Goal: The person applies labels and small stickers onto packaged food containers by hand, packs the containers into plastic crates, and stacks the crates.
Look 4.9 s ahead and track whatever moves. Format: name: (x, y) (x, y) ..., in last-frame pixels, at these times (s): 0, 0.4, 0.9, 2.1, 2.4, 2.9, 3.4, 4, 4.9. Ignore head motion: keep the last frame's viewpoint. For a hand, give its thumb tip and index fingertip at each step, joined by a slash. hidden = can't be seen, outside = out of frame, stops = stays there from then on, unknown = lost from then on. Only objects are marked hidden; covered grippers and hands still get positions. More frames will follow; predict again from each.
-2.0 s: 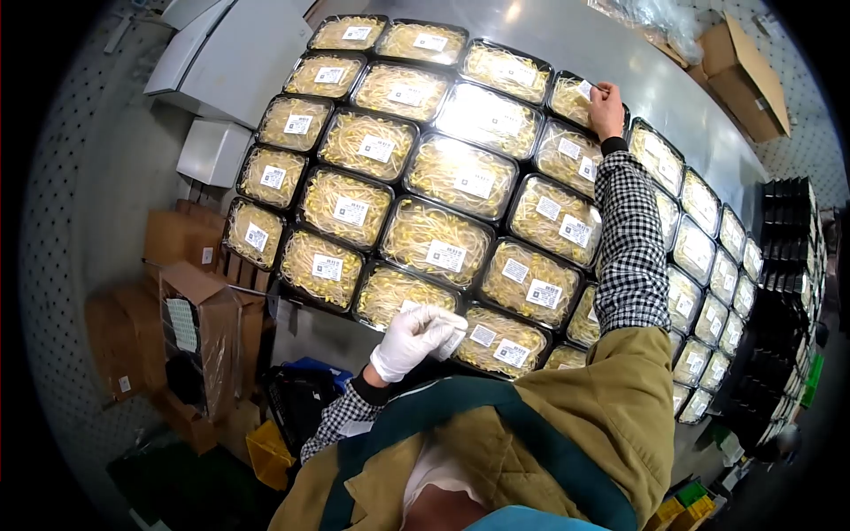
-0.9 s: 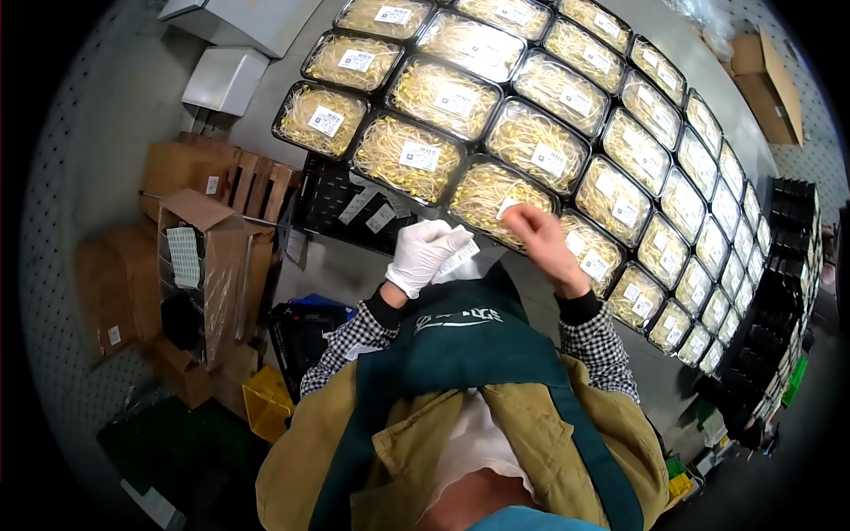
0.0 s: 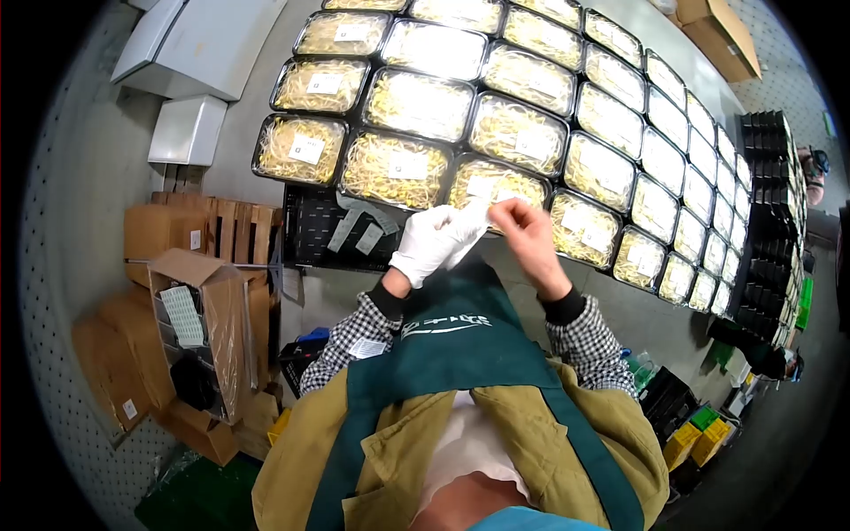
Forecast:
white label backing strip: (466, 236) (451, 217) (474, 205) (485, 134) (501, 144) (484, 148) (448, 213) (338, 268) (376, 176)
small white label: (483, 210) (508, 119) stops
small white label: hidden hidden (536, 72) (519, 65) stops
small white label: hidden hidden hidden hidden hidden hidden (471, 123) (355, 165) hidden
left hand: (467, 224)/(462, 236) (455, 194)/(462, 193) (481, 172)/(484, 177) (481, 94)/(482, 99) (503, 108)/(501, 116) (484, 126)/(485, 123) (454, 184)/(454, 192) (328, 247)/(332, 250) (373, 150)/(378, 155)
right hand: (495, 205)/(493, 208) (510, 117)/(522, 111) (539, 67)/(544, 75) (535, 34)/(534, 36) (528, 54)/(524, 61) outside (475, 129)/(475, 138) (360, 173)/(371, 172) (387, 137)/(391, 149)

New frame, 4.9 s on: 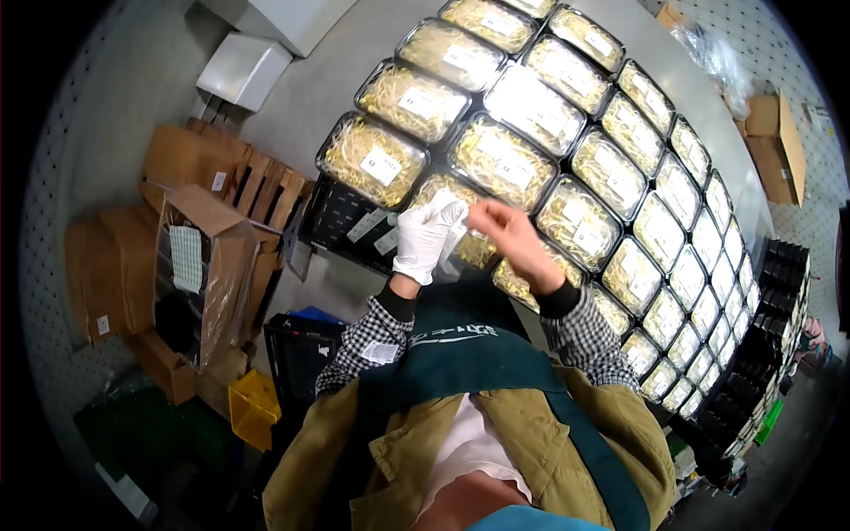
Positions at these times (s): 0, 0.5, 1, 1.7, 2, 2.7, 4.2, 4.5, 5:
white label backing strip: (453, 236) (465, 232) (494, 210) (494, 183) (495, 196) (475, 180) (443, 205) (424, 195) (430, 226)
left hand: (459, 210)/(461, 215) (475, 201)/(479, 192) (505, 185)/(504, 186) (497, 157)/(493, 166) (505, 175)/(506, 165) (475, 159)/(473, 162) (436, 189)/(437, 180) (418, 169)/(420, 182) (432, 204)/(434, 197)
right hand: (477, 205)/(475, 214) (529, 92)/(545, 96) (559, 87)/(559, 94) (521, 135)/(513, 146) (585, 17)/(593, 27) (505, 100)/(499, 107) (478, 6)/(492, 4) (437, 156)/(437, 162) (439, 32)/(448, 31)

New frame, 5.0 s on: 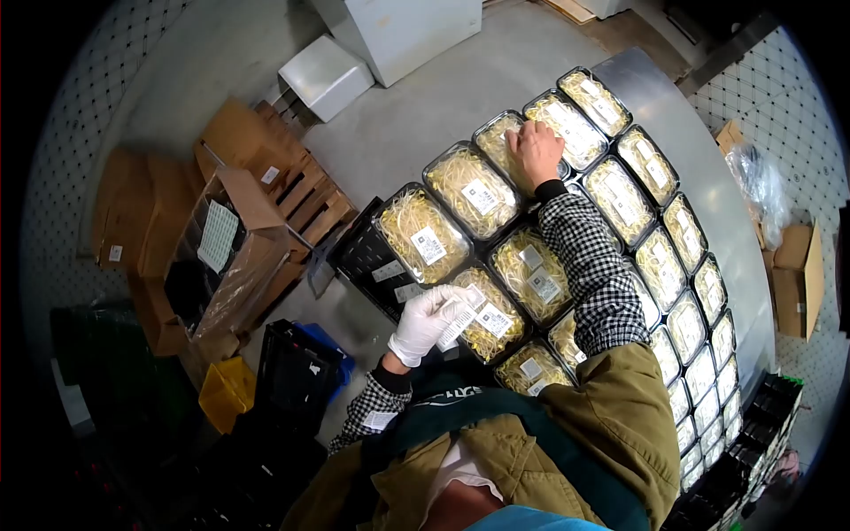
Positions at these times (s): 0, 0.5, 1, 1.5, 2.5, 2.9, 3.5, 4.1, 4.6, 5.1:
white label backing strip: (457, 323) (445, 309) (431, 341) (417, 349) hidden hidden hidden hidden hidden hidden
sheet of round green stickers: (218, 235) (218, 235) (218, 235) (218, 235) (218, 235) (218, 235) (218, 235) (191, 232) (425, 478) outside
left hand: (465, 305)/(468, 298) (444, 291)/(447, 294) (435, 329)/(444, 320) (426, 333)/(431, 329) (472, 345)/(466, 340) (482, 343)/(484, 324) (222, 294)/(223, 296) (197, 260)/(196, 259) (332, 495)/(341, 492) outside
right hand: (518, 132)/(526, 132) (465, 264)/(463, 268) (467, 174)/(481, 166) (435, 242)/(440, 248) (532, 399)/(535, 395) (503, 420)/(505, 417) (350, 378)/(354, 378) (307, 349)/(312, 351) outside outside

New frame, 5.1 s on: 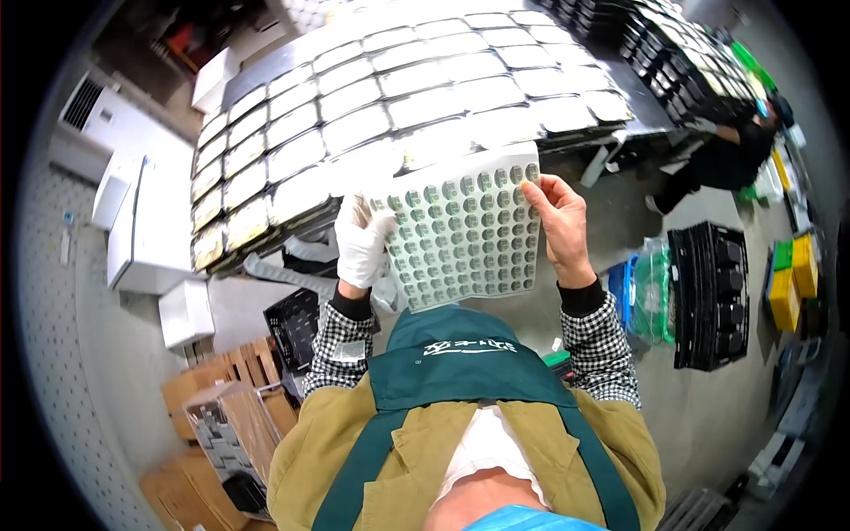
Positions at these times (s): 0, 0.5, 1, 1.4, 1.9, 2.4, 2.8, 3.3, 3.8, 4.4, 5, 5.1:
sheet of round green stickers: (462, 232) (537, 164) (552, 116) (542, 123) (518, 110) (513, 103) (544, 83) (548, 77) (537, 98) (536, 98) (524, 77) (524, 78)
left hand: (387, 205)/(379, 181) (488, 123)/(489, 121) (522, 78)/(520, 79) (524, 69)/(523, 68) (500, 55)/(500, 56) (494, 56)/(493, 58) (525, 42)/(519, 39) (522, 45)/(523, 48) (509, 59)/(511, 60) (504, 67)/(504, 67) (502, 53)/(500, 57) (504, 49)/(502, 55)
right hand: (526, 186)/(526, 181) (599, 134)/(599, 135) (601, 97)/(596, 80) (609, 92)/(609, 89) (595, 88)/(600, 79) (571, 60)/(573, 61) (553, 47)/(553, 46) (556, 37)/(552, 31) (539, 33)/(538, 21) (501, 20)/(502, 20) (497, 25)/(489, 27) (514, 31)/(502, 29)

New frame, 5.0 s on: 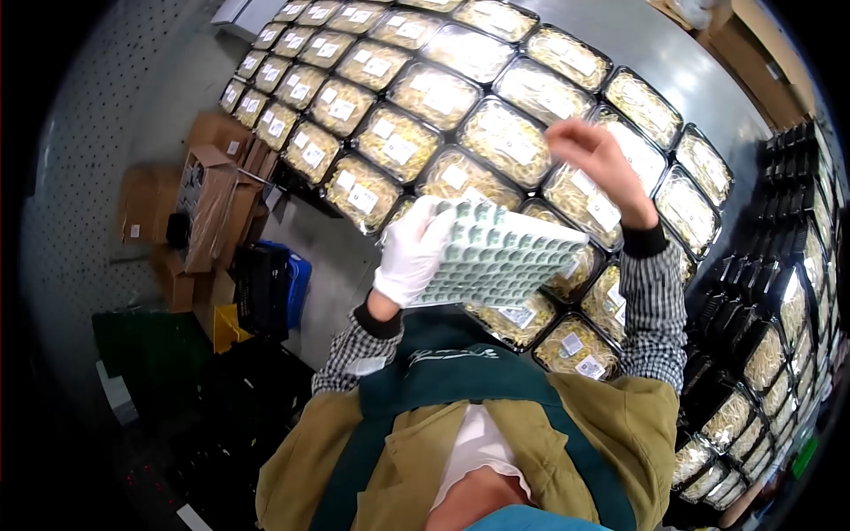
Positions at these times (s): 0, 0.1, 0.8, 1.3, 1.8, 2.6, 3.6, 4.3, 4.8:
sheet of round green stickers: (498, 255) (483, 260) (399, 270) (381, 217) (364, 229) (343, 339) (313, 289) (291, 243) (284, 231)
left hand: (449, 214)/(448, 214) (453, 214)/(448, 217) (373, 231)/(393, 219) (343, 161)/(354, 160) (343, 177)/(369, 168) (331, 325)/(350, 315) (290, 249)/(298, 241) (274, 201)/(280, 197) (276, 183)/(279, 179)
right hand: (561, 149)/(558, 136) (505, 209)/(503, 179) (612, 141)/(635, 128) (581, 194)/(604, 191) (533, 250)/(538, 259) (492, 313)/(496, 316) (495, 305)/(503, 307) (341, 267)/(349, 259) (322, 247)/(326, 250)

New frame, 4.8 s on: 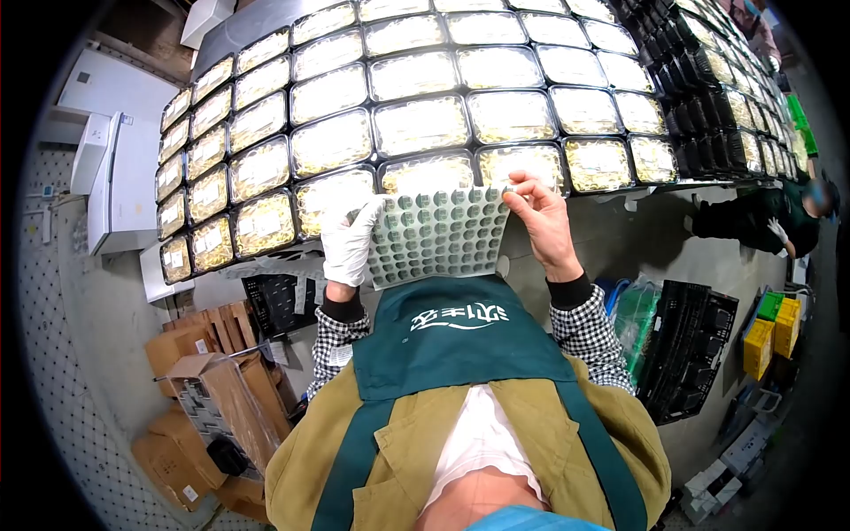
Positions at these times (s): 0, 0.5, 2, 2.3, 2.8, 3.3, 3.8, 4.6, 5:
sheet of round green stickers: (438, 235) (428, 235) (391, 159) (393, 129) (399, 131) (385, 126) (369, 129) (320, 106) (326, 142)
left hand: (378, 204)/(377, 198) (371, 199)/(365, 190) (329, 130)/(331, 126) (347, 105)/(344, 102) (344, 103)/(344, 103) (321, 110)/(323, 113) (303, 125)/(307, 124) (287, 102)/(287, 106) (273, 120)/(284, 132)
right hand: (508, 195)/(509, 198) (486, 207)/(480, 190) (492, 70)/(500, 68) (429, 71)/(424, 59) (469, 26)/(478, 12) (476, 6)/outside outside (302, 79)/(293, 71) (347, 40)/(350, 30)

